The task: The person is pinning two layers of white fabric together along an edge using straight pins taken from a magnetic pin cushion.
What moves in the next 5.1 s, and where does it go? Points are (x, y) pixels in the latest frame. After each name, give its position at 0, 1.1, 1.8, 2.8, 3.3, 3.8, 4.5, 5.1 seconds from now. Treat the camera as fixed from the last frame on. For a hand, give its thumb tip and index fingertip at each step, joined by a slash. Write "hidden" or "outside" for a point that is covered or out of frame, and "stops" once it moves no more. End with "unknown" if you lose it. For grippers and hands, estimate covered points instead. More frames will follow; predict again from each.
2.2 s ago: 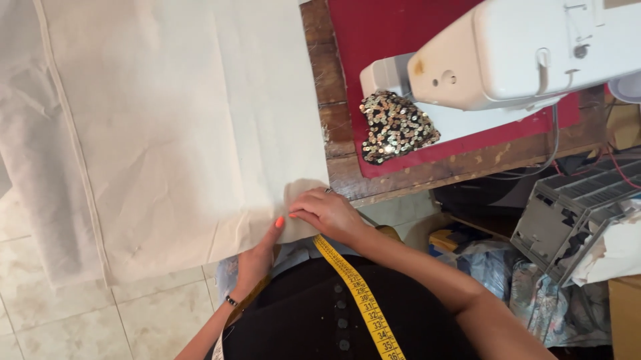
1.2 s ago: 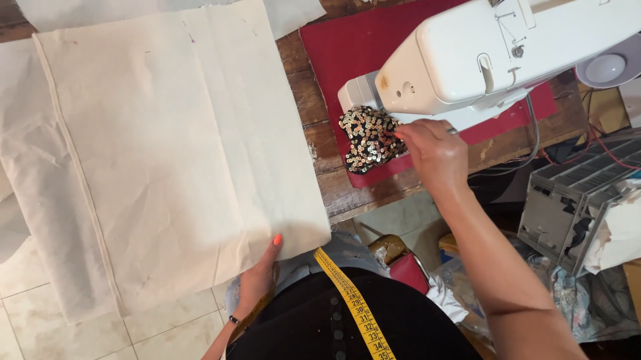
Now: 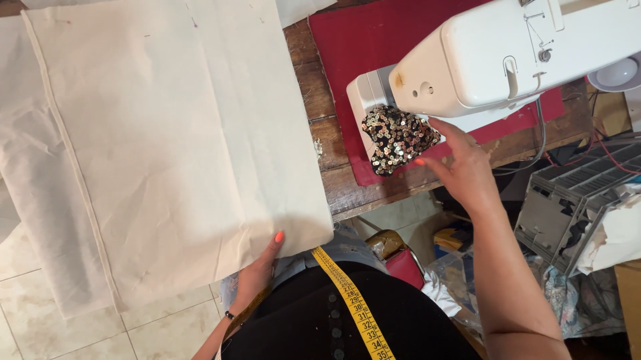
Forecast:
pinned white fabric panel: (180, 145) (179, 145) (194, 150) (171, 114) (202, 45) (151, 113) (134, 132) (144, 92)
left hand: (283, 234)/(280, 235) (287, 230)/(268, 269) (259, 251)/(274, 243) (8, 314)/(29, 293) outside outside (248, 223)/(234, 182) (262, 227)/(248, 186)
right hand: (422, 159)/(431, 123) (403, 158)/(450, 135) (298, 153)/(298, 143) outside outside (260, 221)/(257, 226) (315, 205)/(325, 193) (416, 174)/(419, 166)

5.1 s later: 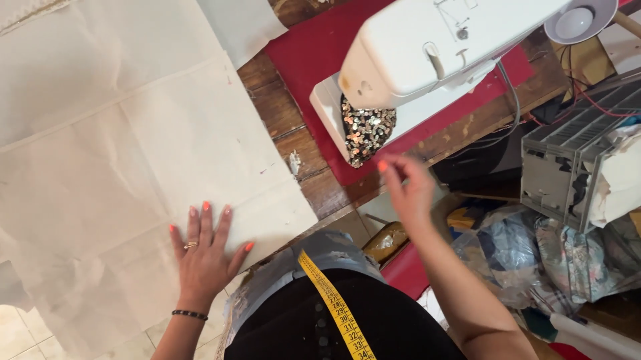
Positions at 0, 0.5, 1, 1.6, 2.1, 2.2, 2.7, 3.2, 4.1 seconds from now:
black and gold sequined pin cushion: (366, 128) (362, 135) (367, 140) (362, 142) (363, 146) (362, 146) (361, 146) (366, 143) (370, 126)
sewing needle with dark thread: hidden hidden hidden hidden hidden hidden hidden (417, 120) (436, 167)
left hand: (252, 244)/(230, 209) (349, 180)/(333, 133) (366, 166)/(353, 121) (372, 168)/(350, 121) (371, 169)/(350, 125) (372, 169)/(352, 125) (372, 168)/(351, 124) (364, 167)/(359, 126) (444, 204)/(442, 167)
right hand: (383, 166)/(384, 157) (395, 121)/(393, 114) (401, 144)/(397, 133) (385, 136)/(384, 131) (396, 128)/(393, 129) (397, 129)/(394, 129) (397, 136)/(395, 128) (422, 124)/(419, 128) (452, 166)/(452, 161)

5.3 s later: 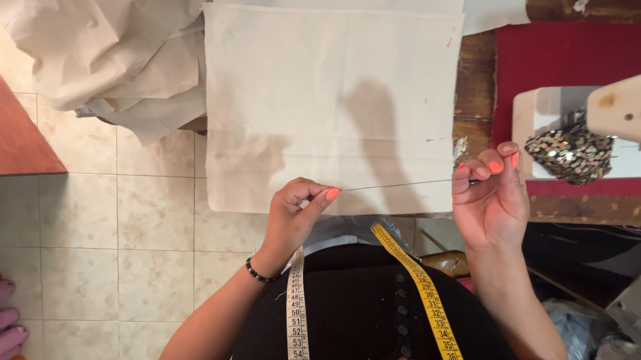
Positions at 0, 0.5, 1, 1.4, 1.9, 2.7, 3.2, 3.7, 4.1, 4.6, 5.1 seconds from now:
pinned white fabric panel: (330, 105) (330, 105) (330, 105) (330, 105) (330, 105) (330, 105) (330, 105) (333, 118) (325, 122) (328, 125) (329, 128)
sewing needle with dark thread: (517, 152) (439, 180) (462, 215) (480, 244) outside outside hidden hidden hidden (462, 205) (460, 208)
left hand: (333, 194)/(331, 202) (280, 226)/(280, 235) (223, 208)/(218, 203) (232, 195)/(212, 176) (416, 205)/(428, 200) (421, 216)/(419, 218) (426, 211)/(436, 197) (439, 231)/(431, 228) (448, 196)/(438, 201) (458, 206)/(445, 210) (457, 207)/(447, 213)
right hand: (509, 161)/(506, 154) (432, 190)/(431, 189) (580, 248)/(581, 263) (500, 252)/(503, 248) outside (631, 208)/(636, 210) (461, 218)/(463, 201) (460, 199)/(459, 198) (473, 210)/(464, 201) (470, 211)/(467, 207) (468, 210)/(471, 210)

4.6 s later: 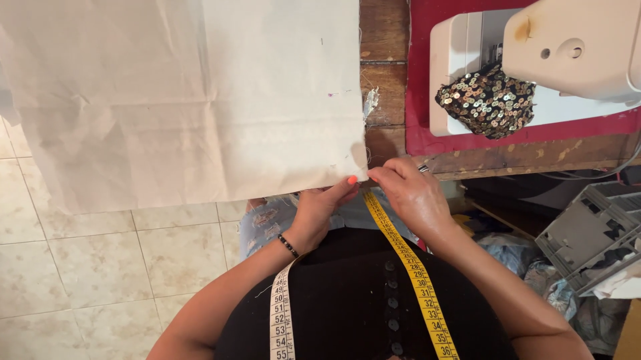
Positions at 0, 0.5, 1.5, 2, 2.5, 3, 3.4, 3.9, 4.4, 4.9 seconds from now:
sewing needle with dark thread: (368, 174) (365, 177) (359, 174) (368, 172) (367, 175) (366, 179) (366, 181) (366, 178) (358, 181) (338, 184)
left hand: (359, 177)/(354, 178) (359, 178)/(355, 182) (345, 181)/(345, 177) (343, 183)/(343, 180) (359, 179)/(357, 188) (359, 184)/(353, 185) (360, 181)/(357, 191) (350, 184)/(349, 185) (349, 185)/(351, 185) (345, 190)/(342, 186)
right hand: (376, 180)/(373, 176) (373, 179)/(377, 179) (363, 177)/(364, 173) (376, 175)/(373, 170) (375, 175)/(373, 171) (372, 174)/(376, 177) (378, 178)/(379, 180) (370, 179)/(372, 176) (363, 180)/(362, 175) (343, 187)/(342, 181)

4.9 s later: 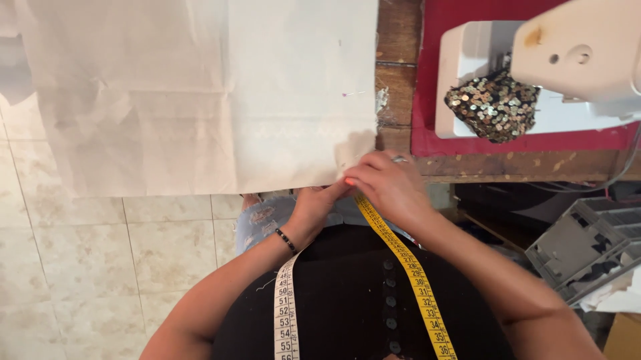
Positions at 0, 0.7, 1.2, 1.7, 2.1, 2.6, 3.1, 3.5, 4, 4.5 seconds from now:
sewing needle with dark thread: (346, 177) (482, 145) (524, 156) (368, 171) (348, 176) (339, 181) (344, 178) (336, 179) (318, 179) (373, 148)
left hand: (350, 185)/(347, 182) (355, 184)/(350, 180) (359, 178)/(360, 185) (329, 184)/(324, 176) (332, 185)/(327, 179) (339, 182)/(335, 184) (329, 185)/(329, 182) (327, 182)/(329, 179) (326, 183)/(326, 180) (326, 183)/(323, 175)
right hand: (350, 181)/(350, 175) (487, 148)/(478, 147) (526, 159)/(519, 160) (380, 174)/(370, 165) (358, 180)/(355, 175) (346, 180)/(346, 178) (351, 178)/(349, 176) (340, 178)/(340, 173) (320, 181)/(328, 176) (379, 151)/(372, 147)

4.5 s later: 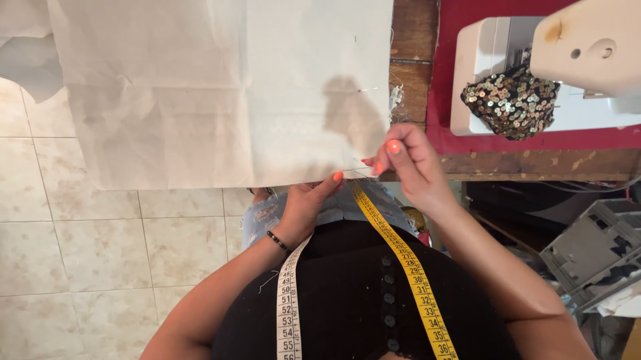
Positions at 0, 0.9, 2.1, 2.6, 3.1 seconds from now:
sewing needle with dark thread: (390, 142) (392, 150) (440, 136) (445, 133) hidden
left hand: (341, 178)/(337, 169) (371, 178)/(367, 168) (341, 166)/(343, 164) stops
right hand: (395, 145)/(388, 140) (394, 151)/(389, 155) (441, 138)/(431, 137) (447, 133)/(436, 133) outside

